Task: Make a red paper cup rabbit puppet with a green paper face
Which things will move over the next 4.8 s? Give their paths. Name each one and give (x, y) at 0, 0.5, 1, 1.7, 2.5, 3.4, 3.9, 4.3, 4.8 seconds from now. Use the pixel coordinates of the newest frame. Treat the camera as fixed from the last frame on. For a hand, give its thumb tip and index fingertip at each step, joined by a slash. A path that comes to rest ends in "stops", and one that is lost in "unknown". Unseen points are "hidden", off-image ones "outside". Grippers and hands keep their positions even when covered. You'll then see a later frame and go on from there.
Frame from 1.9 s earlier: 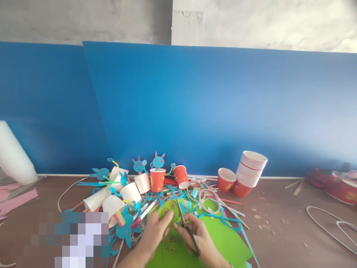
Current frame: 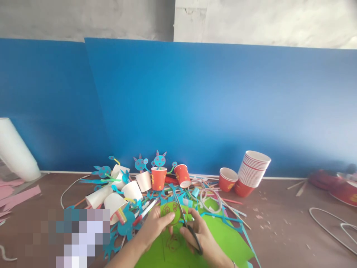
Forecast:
green paper face cutout: (170, 213) (169, 212) (170, 212) (169, 212) (168, 213) (173, 220) (166, 213) stops
left hand: (179, 213)/(181, 216) (178, 211)/(178, 215) (178, 210)/(177, 214) (177, 208)/(176, 211) (177, 211)/(178, 208) (182, 219)/(182, 219) (174, 208)/(174, 205) stops
right hand: (179, 226)/(182, 213) (178, 227)/(182, 214) (178, 226)/(181, 215) (177, 227)/(181, 216) (177, 229)/(181, 218) (177, 224)/(181, 226) (175, 232)/(179, 233) (173, 234)/(179, 236) (173, 232)/(180, 237)

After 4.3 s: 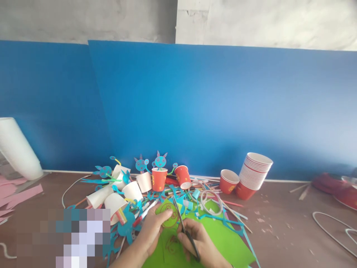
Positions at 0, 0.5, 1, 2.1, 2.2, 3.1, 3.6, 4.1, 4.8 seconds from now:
black-handled scissors: (184, 229) (183, 228) (187, 221) (186, 224) (186, 224) (186, 223) (187, 223) (187, 222) (185, 225)
green paper face cutout: (167, 214) (167, 215) (169, 217) (173, 206) (173, 206) (173, 206) (173, 206) (174, 207) (171, 211)
left hand: (174, 210)/(174, 205) (174, 210)/(174, 205) (176, 214)/(175, 209) (176, 212)/(176, 213) (176, 212)/(176, 213) (177, 211)/(176, 215) (177, 211)/(176, 215) (177, 212)/(176, 217) (178, 211)/(177, 218)
right hand: (173, 236)/(179, 238) (173, 234)/(180, 238) (177, 225)/(181, 227) (178, 228)/(180, 228) (177, 228)/(180, 229) (177, 226)/(181, 230) (177, 227)/(182, 230) (178, 226)/(182, 229) (175, 230)/(180, 233)

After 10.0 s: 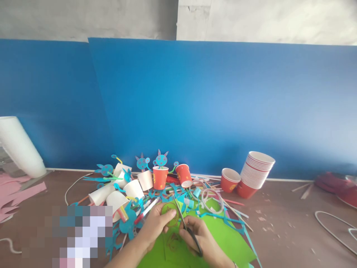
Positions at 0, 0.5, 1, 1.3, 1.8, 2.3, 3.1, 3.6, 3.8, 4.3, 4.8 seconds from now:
right hand: (174, 231)/(181, 234) (176, 229)/(181, 223) (176, 229)/(183, 221) (176, 228)/(183, 220) (177, 231)/(181, 221) stops

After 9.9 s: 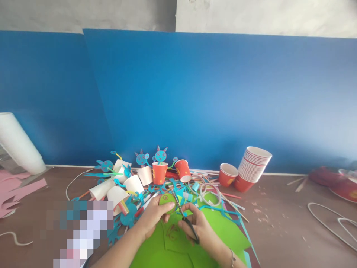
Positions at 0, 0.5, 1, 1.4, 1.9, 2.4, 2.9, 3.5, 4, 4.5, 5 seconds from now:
black-handled scissors: (183, 215) (185, 219) (196, 208) (193, 216) (201, 224) stops
green paper face cutout: (167, 203) (167, 202) (170, 224) (169, 227) (164, 212) (166, 213) (164, 212) (172, 220) stops
left hand: (176, 203)/(173, 205) (175, 203)/(171, 203) (174, 236)/(176, 220) (168, 239)/(169, 229) (167, 221)/(166, 219) (168, 223)/(169, 216) (165, 223)/(168, 214) (171, 230)/(177, 218) (169, 208)/(174, 202) (170, 208)/(172, 210) (167, 203)/(171, 204)
right hand: (174, 222)/(182, 214) (176, 218)/(182, 212) (186, 202)/(191, 205) (183, 215)/(187, 207) (207, 243)/(203, 220) (211, 239)/(204, 213) (179, 234)/(178, 239) (189, 223)/(186, 229) (188, 217)/(184, 223) (189, 190)/(190, 187) (188, 175)/(193, 171)

